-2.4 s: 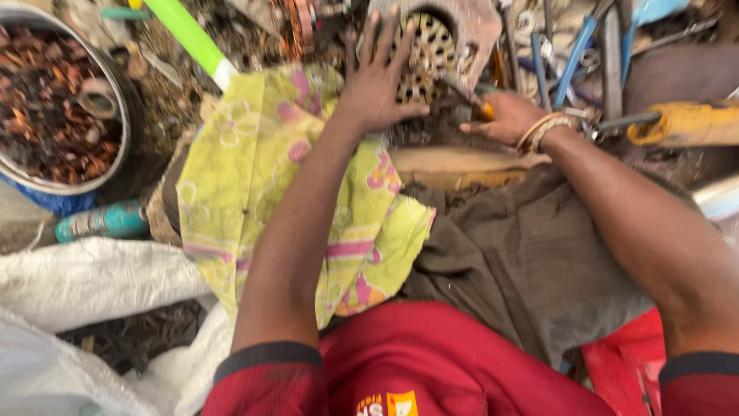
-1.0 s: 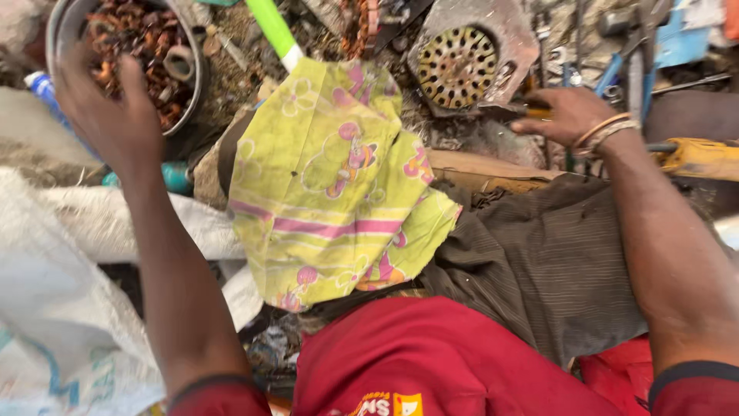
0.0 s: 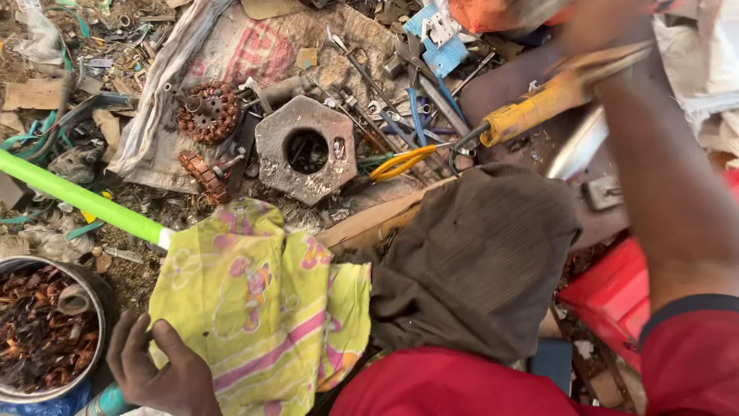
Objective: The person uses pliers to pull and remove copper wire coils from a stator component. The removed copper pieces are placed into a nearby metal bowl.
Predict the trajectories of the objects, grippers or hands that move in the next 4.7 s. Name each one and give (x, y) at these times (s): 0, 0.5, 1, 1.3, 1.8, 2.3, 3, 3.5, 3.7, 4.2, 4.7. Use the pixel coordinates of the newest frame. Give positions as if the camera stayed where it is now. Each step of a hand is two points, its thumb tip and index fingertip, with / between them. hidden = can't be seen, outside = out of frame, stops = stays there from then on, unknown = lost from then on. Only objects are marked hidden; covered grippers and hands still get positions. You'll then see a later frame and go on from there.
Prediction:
yellow-handled pliers: (395, 166) (395, 166) (395, 166) (395, 166) (395, 166) (395, 166) (390, 173) (367, 134) (368, 142) (366, 146) (372, 146)
copper-wound stator with shaft: (206, 177) (206, 177) (206, 177) (199, 166) (245, 147) (287, 144) (287, 144) (295, 140) stops
left hand: (157, 328)/(147, 321) (171, 305)/(154, 299) (221, 181)/(173, 173) (212, 171)/(200, 177) (222, 148)/(225, 146) (260, 236)/(234, 234) (282, 184)/(253, 150) (315, 176)/(278, 112) (317, 177)/(276, 110) stops

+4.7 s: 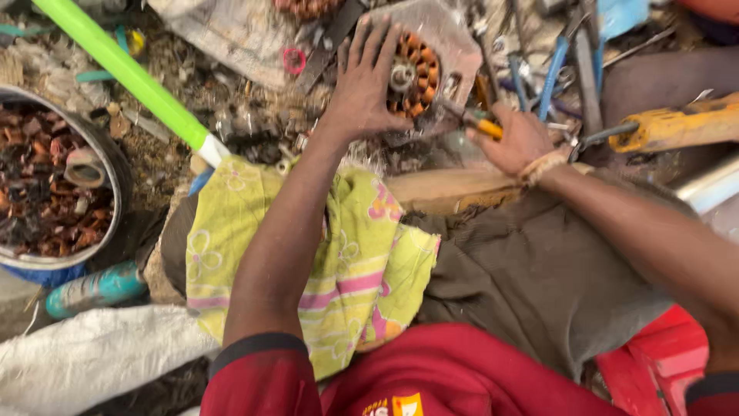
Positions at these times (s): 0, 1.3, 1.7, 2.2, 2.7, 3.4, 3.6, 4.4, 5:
yellow-handled pliers: (480, 122) (477, 130) (474, 138) (474, 135) (479, 144) (474, 141) (478, 141) (472, 129) (485, 136)
copper-wound stator with shaft: (405, 76) (405, 84) (401, 84) (404, 86) (406, 81) (397, 81) (400, 81) (400, 87) (404, 102)
left hand: (409, 132)/(397, 29) (411, 132)/(392, 34) (409, 141)/(391, 37) (407, 138)/(391, 37) (421, 106)/(401, 73) (389, 54)/(380, 34) (389, 54)/(375, 39) (386, 55)/(363, 65) (381, 58)/(356, 59)
right hand: (470, 137)/(493, 140) (477, 144)/(484, 128) (470, 133)/(469, 161) (477, 154)/(480, 144) (471, 161)/(476, 145) (477, 157)/(474, 135) (481, 156)/(480, 137) (467, 140)/(479, 136) (462, 142)/(496, 115)

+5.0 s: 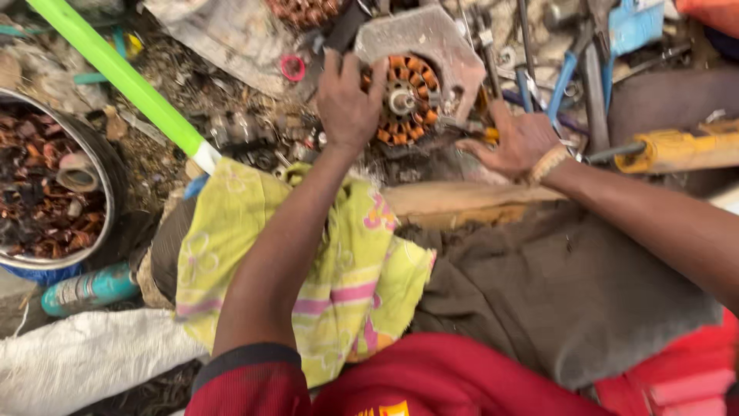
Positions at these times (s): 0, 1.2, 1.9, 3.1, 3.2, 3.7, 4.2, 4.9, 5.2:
yellow-handled pliers: (485, 134) (476, 114) (487, 126) (489, 120) (471, 136) (482, 139) (479, 135) (478, 119) (479, 128)
copper-wound stator with shaft: (403, 99) (393, 78) (395, 86) (395, 92) (386, 73) (399, 83) (395, 92) (400, 77) (397, 90)
left hand: (379, 54)/(354, 55) (379, 55)/(357, 64) (375, 57)/(354, 67) (380, 60)/(380, 60) (410, 83)/(412, 83) (391, 45)/(380, 33) (378, 53)/(369, 58) (368, 53)/(360, 56) (364, 51)/(355, 53)
right hand: (462, 140)/(496, 113) (457, 140)/(475, 120) (480, 147)/(475, 137) (480, 144)/(475, 114) (471, 154)/(458, 124) (483, 153)/(475, 123) (471, 144)/(488, 135) (459, 133)/(486, 121) (458, 132)/(491, 102)

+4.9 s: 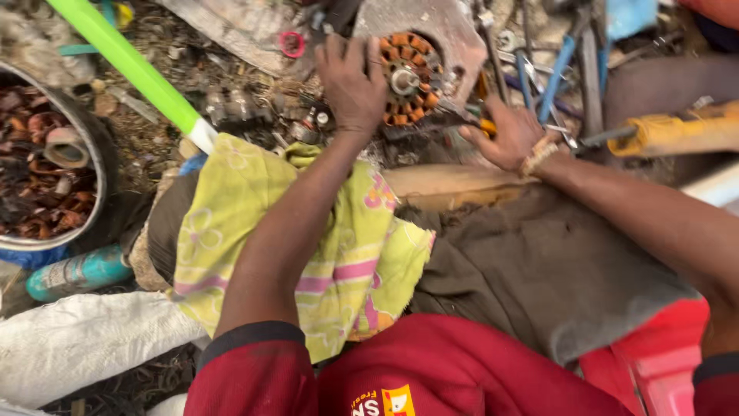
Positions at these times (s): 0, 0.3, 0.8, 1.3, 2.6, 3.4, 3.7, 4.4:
yellow-handled pliers: (480, 124) (481, 132) (479, 124) (490, 137) (526, 134) (481, 144) (482, 145) (479, 139)
copper-wound stator with shaft: (405, 79) (402, 92) (404, 85) (400, 87) (412, 92) stops
small copper coil piece: (432, 101) (429, 108) (428, 102) (431, 140) hidden hidden hidden hidden
left hand: (375, 53)/(365, 55) (371, 50)/(362, 52) (371, 55)/(364, 55) (370, 52)/(362, 60) (195, 79)/(148, 40) (406, 157)/(394, 48) (407, 147)/(390, 50) (419, 142)/(390, 55)
right hand: (462, 137)/(487, 126) (461, 136)/(493, 107) (476, 136)/(478, 117) (496, 139)/(502, 122) (517, 135)/(523, 113) (483, 159)/(485, 145) (478, 157)/(490, 134) (469, 147)/(489, 141)

